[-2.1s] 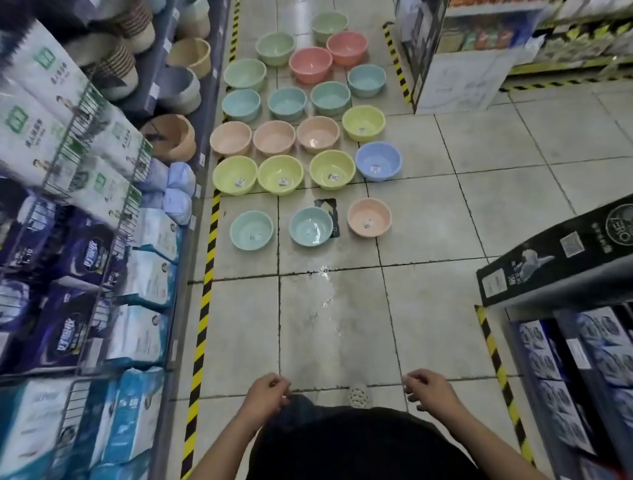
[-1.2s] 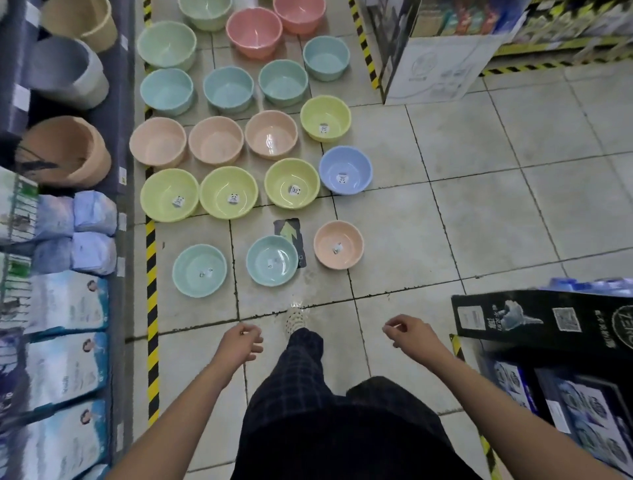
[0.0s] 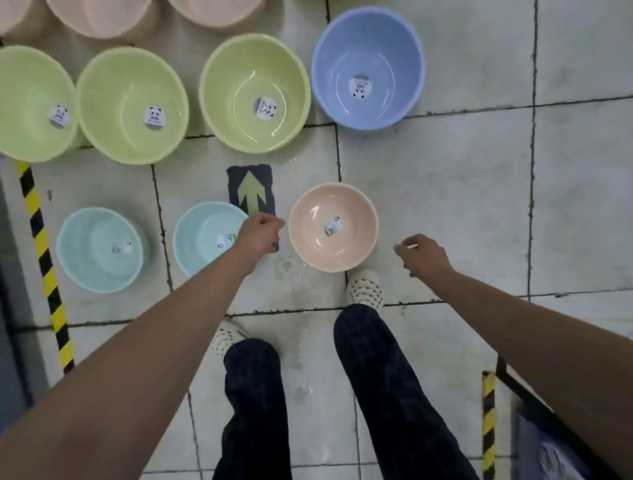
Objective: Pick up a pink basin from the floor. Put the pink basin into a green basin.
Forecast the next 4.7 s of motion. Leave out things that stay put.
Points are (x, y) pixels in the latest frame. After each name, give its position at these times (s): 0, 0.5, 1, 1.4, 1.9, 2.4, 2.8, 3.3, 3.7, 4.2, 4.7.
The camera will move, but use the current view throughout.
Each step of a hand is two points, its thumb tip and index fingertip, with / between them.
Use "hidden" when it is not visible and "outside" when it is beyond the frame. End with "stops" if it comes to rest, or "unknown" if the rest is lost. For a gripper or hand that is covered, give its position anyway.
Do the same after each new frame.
small pink basin: (333, 227) (333, 226) (306, 224) (225, 240) (206, 251) (217, 246) (209, 251) (86, 291) outside (37, 260) (92, 263)
left hand: (282, 222)/(279, 223) (298, 234)/(290, 224) (262, 241)/(262, 237) (184, 271)/(184, 273) (170, 281)/(170, 272) (185, 273)/(177, 261) (181, 279)/(172, 275) (59, 335)/(47, 335) outside (12, 308)/outside (71, 298)/(60, 290)
right hand: (393, 242)/(399, 245) (369, 239)/(378, 229) (350, 231)/(358, 221) (268, 230)/(274, 215) (243, 241)/(245, 229) (247, 239)/(248, 224) (237, 236)/(237, 221) (110, 256)/(108, 237) (11, 257)/(13, 236) (58, 228)/(58, 218) (112, 237)/(106, 222)

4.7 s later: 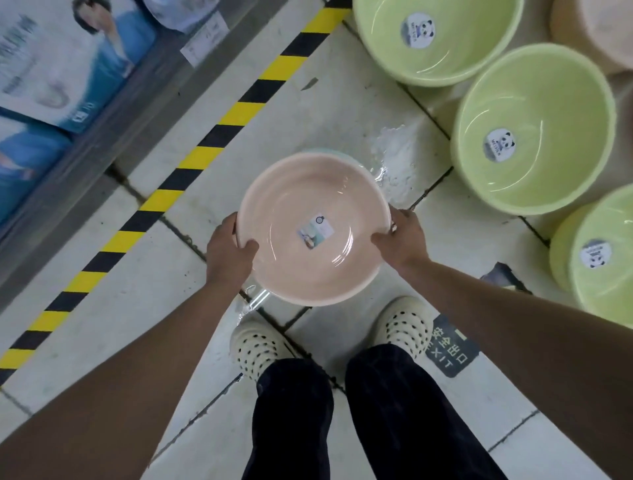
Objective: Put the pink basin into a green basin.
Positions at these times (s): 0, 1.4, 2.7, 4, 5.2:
small pink basin: (314, 229) (382, 158) outside outside outside
lime green basin: (435, 25) (435, 25) (435, 25) (435, 25) outside
left hand: (253, 244)/(246, 216) (298, 149)/(294, 132) outside outside outside
right hand: (377, 236)/(377, 206) (468, 183)/(469, 157) outside (505, 8)/(514, 3) outside/(628, 14)

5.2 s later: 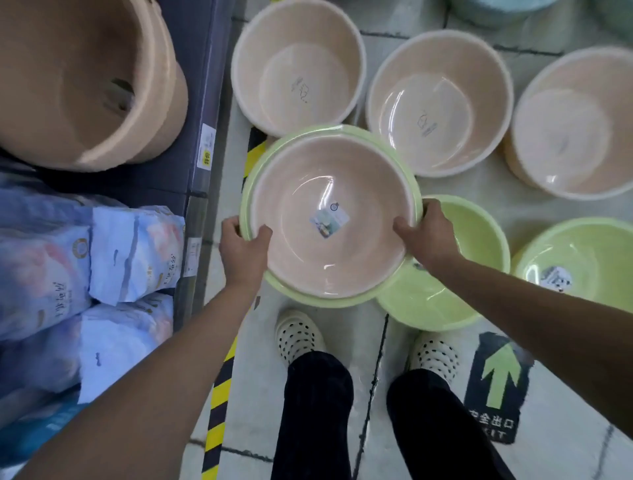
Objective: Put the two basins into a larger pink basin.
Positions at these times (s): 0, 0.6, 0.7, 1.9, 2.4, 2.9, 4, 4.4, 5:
small pink basin: (331, 216) (460, 266) (458, 267) (461, 292) outside outside (593, 297) outside outside
lime green basin: (331, 216) (459, 264) (458, 265) (458, 293) outside outside (590, 297) outside outside
left hand: (264, 229)/(250, 223) (404, 242)/(386, 233) (407, 242)/(389, 232) (411, 268)/(404, 247) (631, 275)/outside outside (568, 251)/(564, 235) outside outside
right hand: (396, 218)/(417, 207) (508, 302)/(535, 294) (504, 301)/(532, 294) (507, 326)/(525, 315) outside outside (614, 347)/(629, 349) outside outside

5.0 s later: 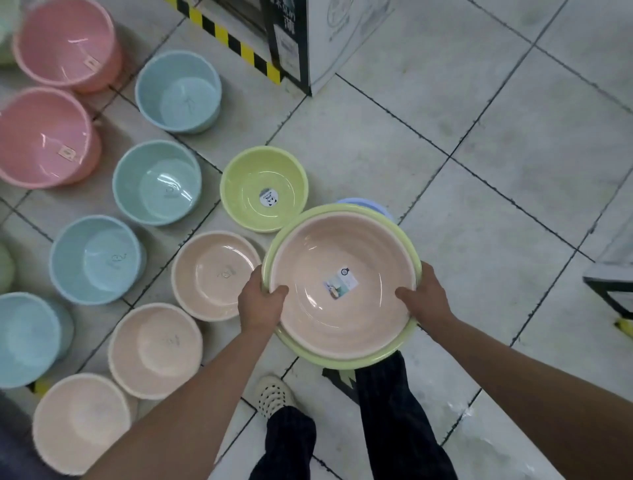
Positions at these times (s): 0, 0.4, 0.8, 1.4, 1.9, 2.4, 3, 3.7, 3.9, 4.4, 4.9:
small pink basin: (342, 285) (374, 252) (367, 240) (357, 245) (354, 244) (295, 210) (258, 188) (264, 185) (266, 187) (264, 189) (225, 218)
lime green basin: (342, 286) (374, 251) (367, 239) (357, 244) (354, 244) (295, 210) (258, 188) (263, 185) (266, 186) (264, 189) (225, 218)
left hand: (285, 287)/(274, 265) (328, 261)/(313, 248) (328, 245)/(317, 241) (322, 248)/(319, 242) (318, 247)/(315, 241) (256, 226)/(248, 219) (227, 210)/(220, 208) (242, 211)/(235, 208) (242, 212)/(234, 206) (241, 209)/(229, 214) (215, 256)/(204, 262)
right hand: (398, 288)/(413, 262) (423, 250)/(432, 229) (404, 241)/(413, 227) (389, 248)/(394, 235) (387, 243)/(394, 230) (334, 195)/(338, 178) (290, 167)/(292, 152) (287, 168)/(286, 153) (289, 169)/(286, 154) (285, 165)/(283, 149) (231, 179)/(220, 162)

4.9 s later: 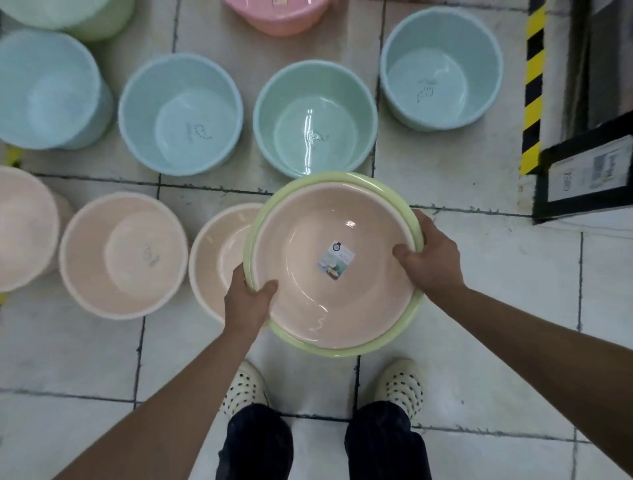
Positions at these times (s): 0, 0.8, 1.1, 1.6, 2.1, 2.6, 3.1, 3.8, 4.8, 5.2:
small pink basin: (334, 264) (249, 280) (257, 284) (256, 287) (140, 315) outside (3, 267) (104, 257) (63, 262) outside
lime green basin: (334, 264) (249, 281) (257, 284) (256, 288) (140, 315) outside (3, 267) (104, 257) (64, 263) outside
left hand: (275, 281)/(258, 267) (198, 300)/(183, 287) (214, 305)/(198, 298) (208, 306)/(195, 296) (75, 353)/(68, 338) outside outside (59, 294)/(52, 288) (6, 299)/(4, 288) outside
right hand: (398, 244)/(408, 209) (292, 260)/(303, 243) (297, 266)/(299, 253) (298, 271)/(306, 247) (198, 274)/(200, 238) (34, 243)/(47, 196) (56, 222)/(58, 195) (144, 234)/(148, 217) (106, 229)/(116, 204) outside

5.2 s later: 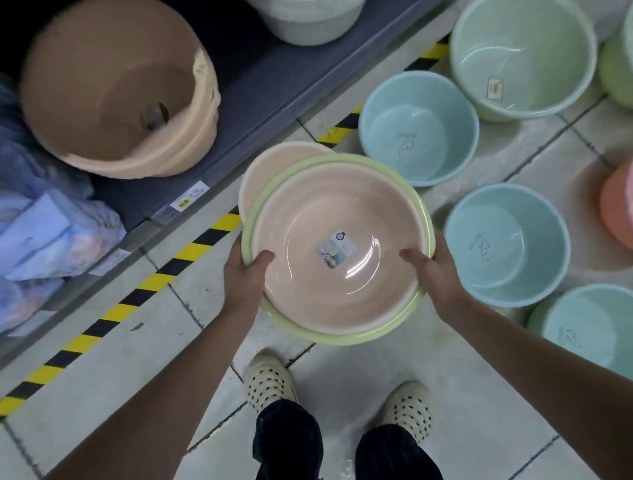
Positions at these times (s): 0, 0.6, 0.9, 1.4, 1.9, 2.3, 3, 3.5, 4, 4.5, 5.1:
small pink basin: (337, 248) (290, 191) (302, 215) (303, 218) (353, 238) (475, 79) (525, 37) (476, 81) (438, 106) (419, 134) (419, 135)
lime green basin: (337, 249) (290, 192) (302, 216) (303, 218) (352, 240) (473, 83) (524, 38) (476, 81) (439, 106) (421, 133) (420, 135)
left hand: (271, 255)/(258, 233) (240, 203)/(235, 195) (255, 225)/(250, 213) (260, 228)/(251, 215) (281, 232)/(276, 215) (338, 46)/(331, 32) outside (428, 43)/(419, 26) (397, 79)/(392, 62) (384, 109)/(382, 93) (384, 112)/(391, 95)
right hand: (401, 253)/(413, 226) (341, 197)/(346, 178) (350, 220)/(355, 204) (349, 226)/(361, 203) (427, 265)/(440, 233) (618, 152)/outside (604, 98)/(626, 85) (521, 126)/(542, 128) (469, 145)/(492, 146) (449, 171)/(468, 169) (450, 167)/(470, 164)

